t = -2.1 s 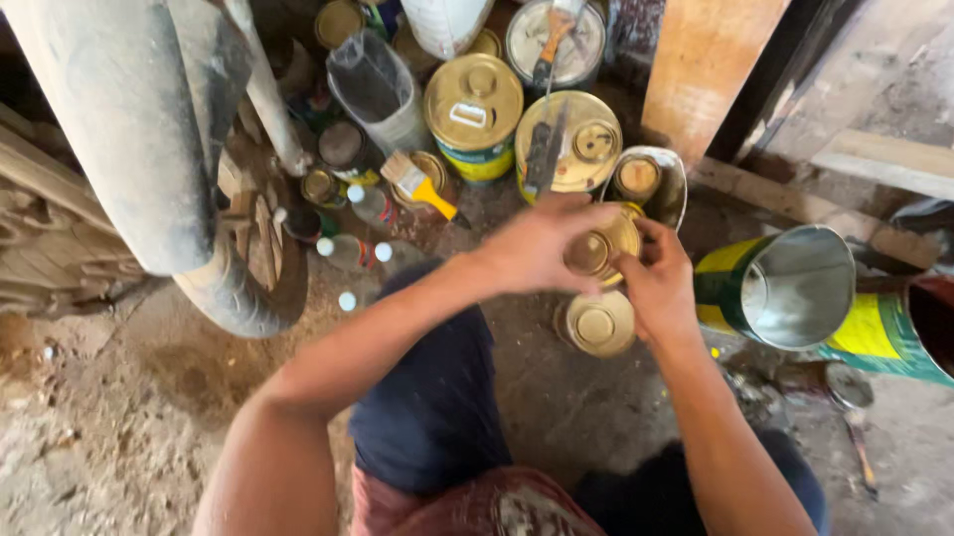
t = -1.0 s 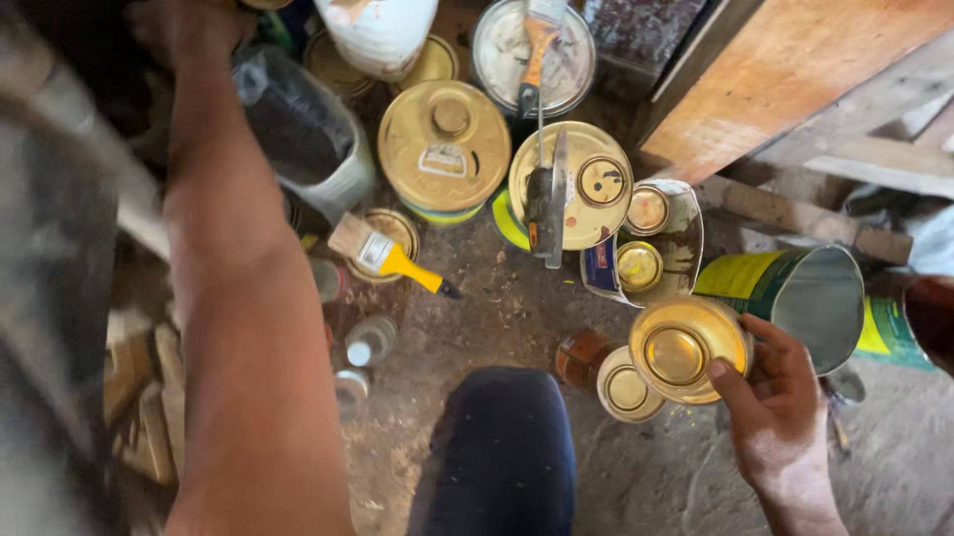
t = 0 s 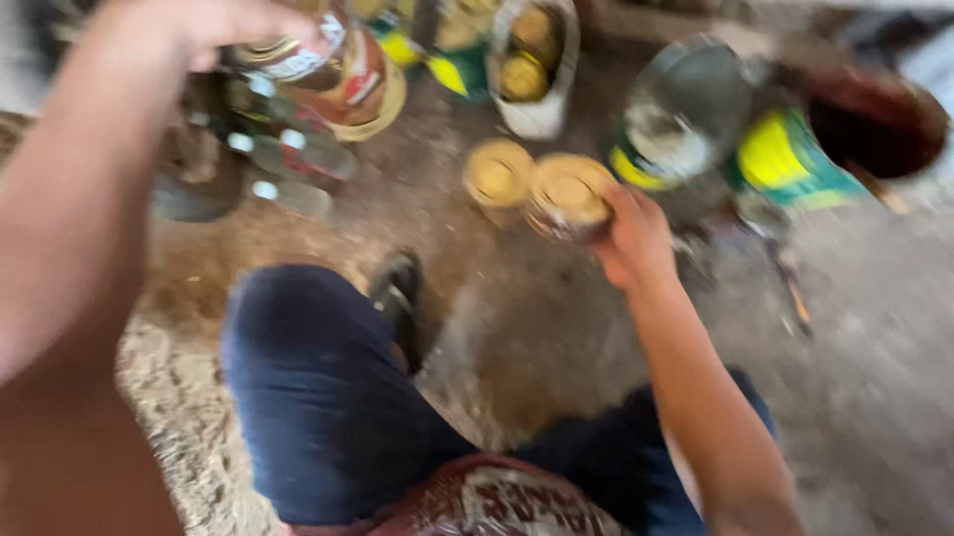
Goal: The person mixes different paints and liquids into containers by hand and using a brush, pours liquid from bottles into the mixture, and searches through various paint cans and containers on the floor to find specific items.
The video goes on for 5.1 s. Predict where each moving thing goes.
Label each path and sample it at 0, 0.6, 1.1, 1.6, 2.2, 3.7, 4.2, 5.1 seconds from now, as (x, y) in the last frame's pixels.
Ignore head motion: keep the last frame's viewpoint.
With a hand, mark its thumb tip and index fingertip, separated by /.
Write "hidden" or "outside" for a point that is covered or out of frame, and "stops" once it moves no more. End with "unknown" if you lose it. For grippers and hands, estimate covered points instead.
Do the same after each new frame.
short brown can with gold lid: (569, 198) (621, 207) (629, 194) (631, 197) (630, 199) (655, 202) (606, 237) (579, 228)
tall brown and red can with gold lid: (328, 71) (533, 186) (536, 216) (542, 218) (534, 211) (513, 295) stops
short brown can with gold lid: (498, 174) (498, 174) (498, 174) (498, 174) (498, 174) (498, 174) (508, 193) hidden
left hand: (327, 67)/(312, 45) (537, 218)/(516, 103) (542, 249)/(522, 136) (546, 253)/(530, 138) (538, 241)/(523, 129) (501, 284)/(524, 241) (504, 210)/(509, 173) unknown
right hand: (609, 189)/(593, 183) (667, 194)/(639, 195) (677, 178)/(654, 177) (676, 178)/(647, 174) (672, 179)/(643, 173) (674, 181)/(684, 159) (623, 216)/(632, 199) (597, 209)/(597, 200)

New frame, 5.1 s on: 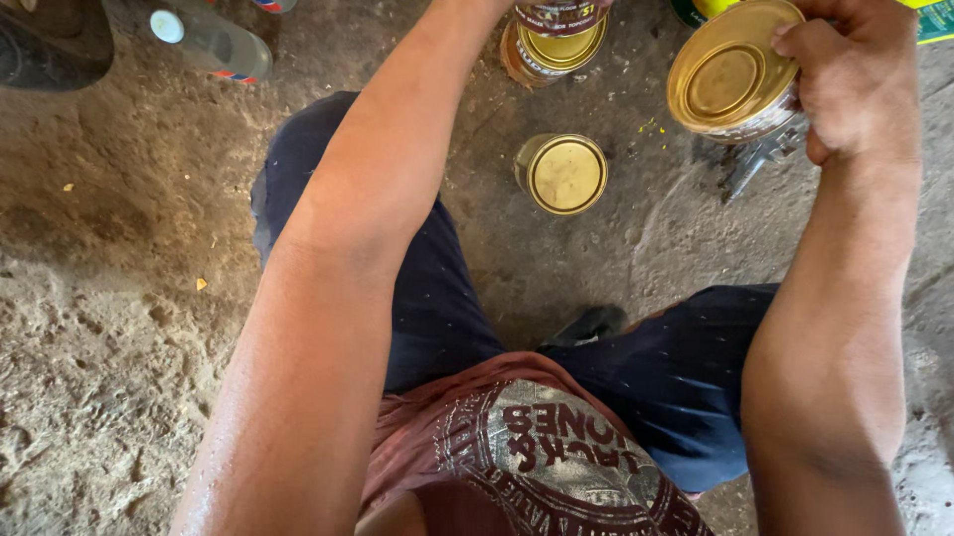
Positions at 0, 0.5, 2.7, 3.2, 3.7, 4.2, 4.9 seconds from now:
short brown can with gold lid: (738, 73) (736, 76) (726, 84) (756, 72) (649, 132) (578, 173) (633, 154)
right hand: (790, 40)/(778, 24) (786, 44)/(776, 26) (765, 49)/(765, 23) (798, 35)/(802, 9) (683, 126)/(679, 76) (590, 143)/(592, 120) (643, 135)/(634, 121)

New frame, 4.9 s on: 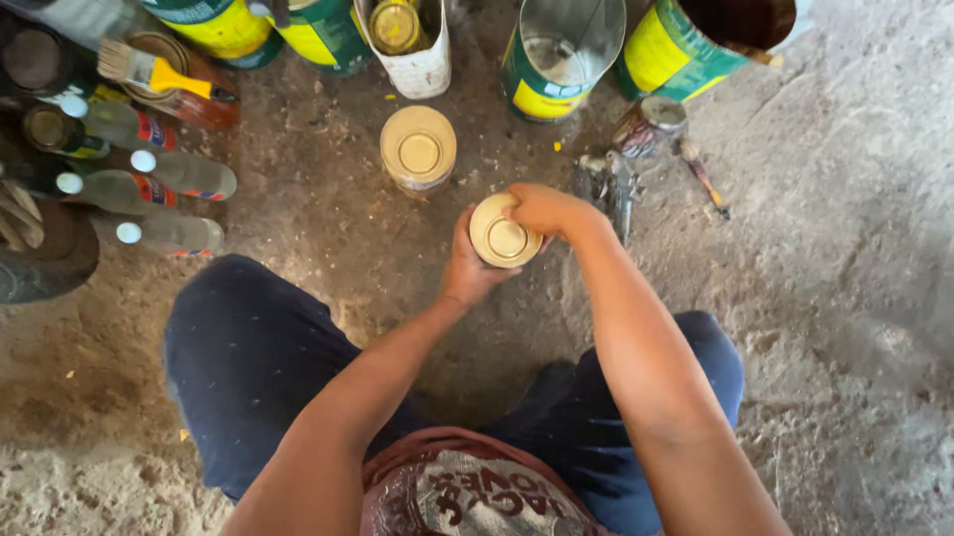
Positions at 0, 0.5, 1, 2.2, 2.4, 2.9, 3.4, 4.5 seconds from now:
short brown can with gold lid: (505, 231) (538, 162) outside outside outside outside hidden outside
tall brown and red can with gold lid: hidden (590, 215) (190, 50) hidden hidden hidden hidden hidden
left hand: (518, 272)/(470, 207) (566, 230)/(491, 133) (186, 30)/outside outside outside outside outside outside
right hand: (504, 215)/(500, 207) (562, 131)/(563, 109) outside outside outside outside outside outside

